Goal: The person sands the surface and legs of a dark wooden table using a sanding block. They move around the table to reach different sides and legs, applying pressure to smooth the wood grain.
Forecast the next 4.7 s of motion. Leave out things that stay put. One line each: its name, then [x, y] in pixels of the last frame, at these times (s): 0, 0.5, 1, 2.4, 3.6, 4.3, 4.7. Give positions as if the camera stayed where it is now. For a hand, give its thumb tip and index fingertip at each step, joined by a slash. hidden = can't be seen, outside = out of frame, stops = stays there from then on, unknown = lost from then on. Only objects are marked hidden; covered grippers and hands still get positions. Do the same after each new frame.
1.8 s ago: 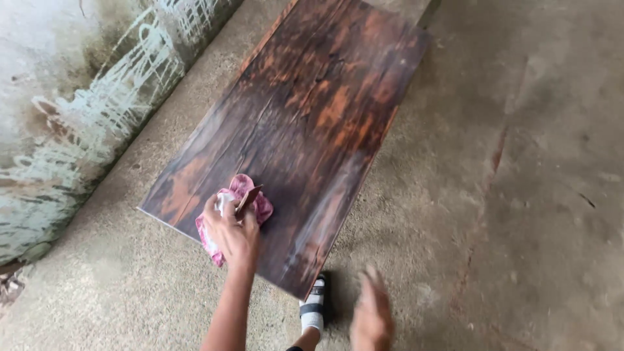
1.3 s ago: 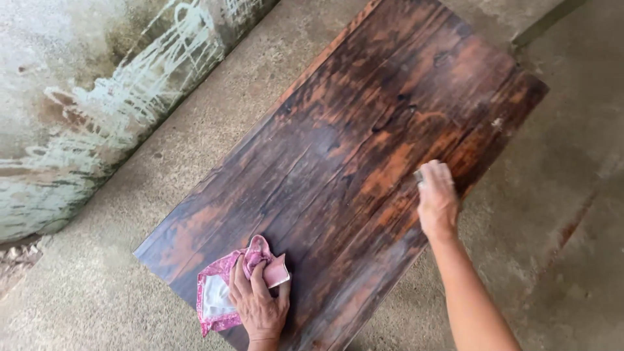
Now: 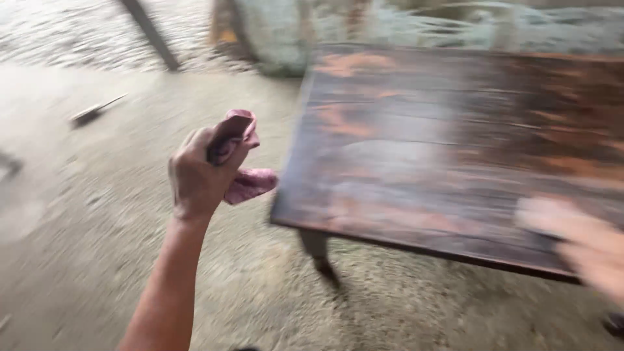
pink rag with reddish sandpaper piece: [239, 156] outside outside hidden hidden hidden hidden
folded gray sandpaper: [534, 228] hidden hidden [270, 222] [281, 199] [361, 197] outside
left hand: [254, 153]/[235, 142] [120, 336]/[115, 344] [247, 269]/[226, 241] [303, 204]/[319, 200] [300, 195]/[314, 185] [310, 199]/[325, 183] [308, 201]/[318, 189]

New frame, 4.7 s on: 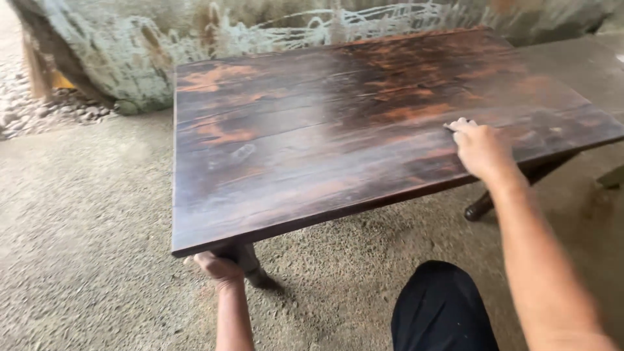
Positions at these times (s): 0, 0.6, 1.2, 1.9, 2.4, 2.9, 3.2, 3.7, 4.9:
folded gray sandpaper: [452, 127] [353, 151] [378, 159] [395, 156] [385, 152] [377, 133] [379, 117] [380, 101] [278, 269]
dark wooden table: [361, 127] [361, 127] [361, 127] [361, 127] [361, 127] [361, 127] [349, 112] [343, 126] [263, 171]
left hand: [203, 246]/[208, 230] [205, 247]/[211, 241] [202, 245]/[213, 238] [212, 248]/[220, 240] [200, 287]/[203, 277] [223, 275]/[216, 270] [218, 237]/[226, 238] [233, 215]/[235, 208] [234, 186]/[233, 198]
right hand: [428, 133]/[419, 127] [351, 165]/[336, 160] [377, 175]/[369, 163] [406, 165]/[396, 156] [393, 168]/[386, 157] [391, 136]/[385, 128] [397, 119]/[382, 119] [399, 98]/[392, 104] [282, 281]/[277, 264]

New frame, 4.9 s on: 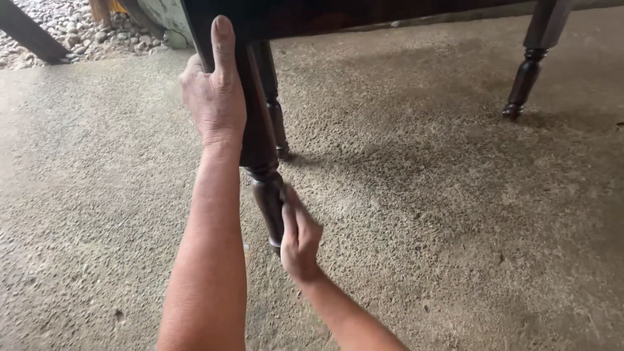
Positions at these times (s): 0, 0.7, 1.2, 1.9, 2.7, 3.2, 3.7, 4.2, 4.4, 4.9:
folded gray sandpaper: [286, 194] [287, 219] [279, 174] [283, 228] [274, 222] [295, 228] [292, 227] [280, 250] [309, 229] [301, 220]
dark wooden table: [278, 24] [243, 41] [231, 53] [213, 57] [217, 55] [230, 70] [226, 78] [234, 88] [233, 87] [223, 49]
left hand: [224, 26]/[233, 72] [222, 22]/[236, 61] [220, 22]/[233, 58] [211, 14]/[225, 46] [222, 26]/[231, 46] [228, 20]/[228, 38] [222, 31]/[229, 32] [231, 52]/[233, 29] [234, 50]/[236, 32] [219, 33]/[234, 54]
right hand: [288, 210]/[285, 188] [284, 227]/[283, 210] [284, 195]/[283, 172] [270, 241]/[256, 238] [266, 225]/[251, 214] [275, 254]/[262, 243] [272, 256]/[259, 247] [288, 258]/[274, 256] [307, 215]/[301, 210] [294, 222]/[292, 198]

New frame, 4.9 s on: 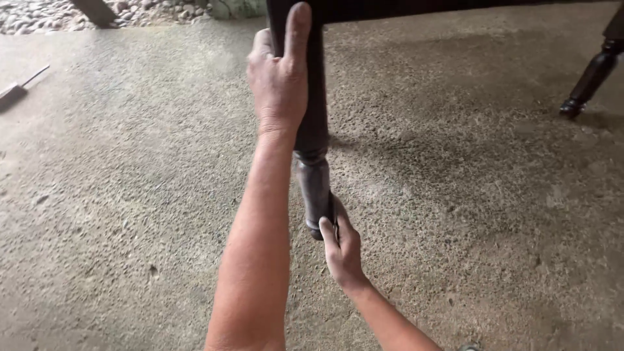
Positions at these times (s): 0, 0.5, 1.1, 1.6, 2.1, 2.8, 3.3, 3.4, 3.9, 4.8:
folded gray sandpaper: [333, 214] [327, 182] [328, 196] [325, 167] [323, 175] [328, 226] [334, 252] [331, 237] [334, 244] [343, 221]
dark wooden table: [316, 34] [321, 56] [324, 21] [330, 15] [327, 16] [314, 73] [317, 87] [319, 89] [319, 83] [334, 82]
left hand: [297, 19]/[296, 43] [309, 24]/[301, 51] [300, 19]/[298, 43] [305, 20]/[296, 40] [300, 20]/[291, 39] [297, 22]/[291, 39] [297, 25]/[293, 40] [300, 25]/[294, 43] [302, 28]/[297, 48] [321, 30]/[313, 49]
right hand: [328, 216]/[326, 193] [332, 205]/[333, 182] [337, 204]/[336, 185] [307, 188]/[301, 186] [282, 201]/[277, 185] [334, 215]/[325, 205] [338, 234]/[330, 227] [337, 230]/[331, 227] [336, 232]/[329, 221] [330, 210]/[320, 211]

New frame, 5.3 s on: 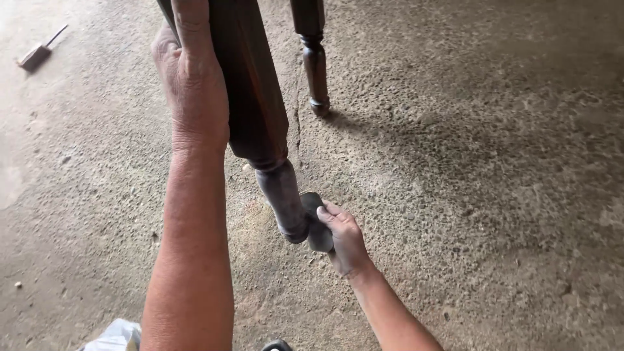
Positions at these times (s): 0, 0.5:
folded gray sandpaper: [316, 222] [273, 220]
right hand: [310, 208]/[296, 201] [298, 204]/[284, 204]

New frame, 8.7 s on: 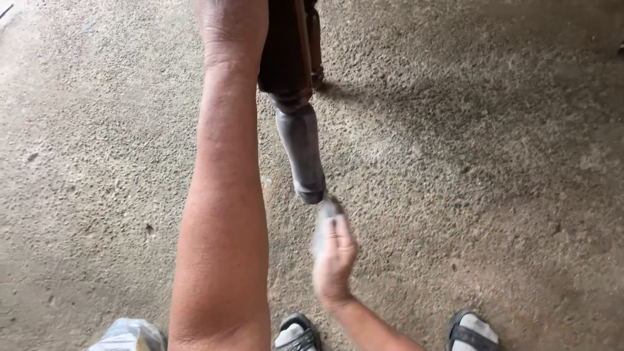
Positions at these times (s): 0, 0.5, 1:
folded gray sandpaper: [327, 220] [311, 187] [308, 135]
dark wooden table: hidden [275, 61] outside
right hand: [332, 211]/[326, 191] [313, 200]/[303, 193] [317, 155]/[307, 127]

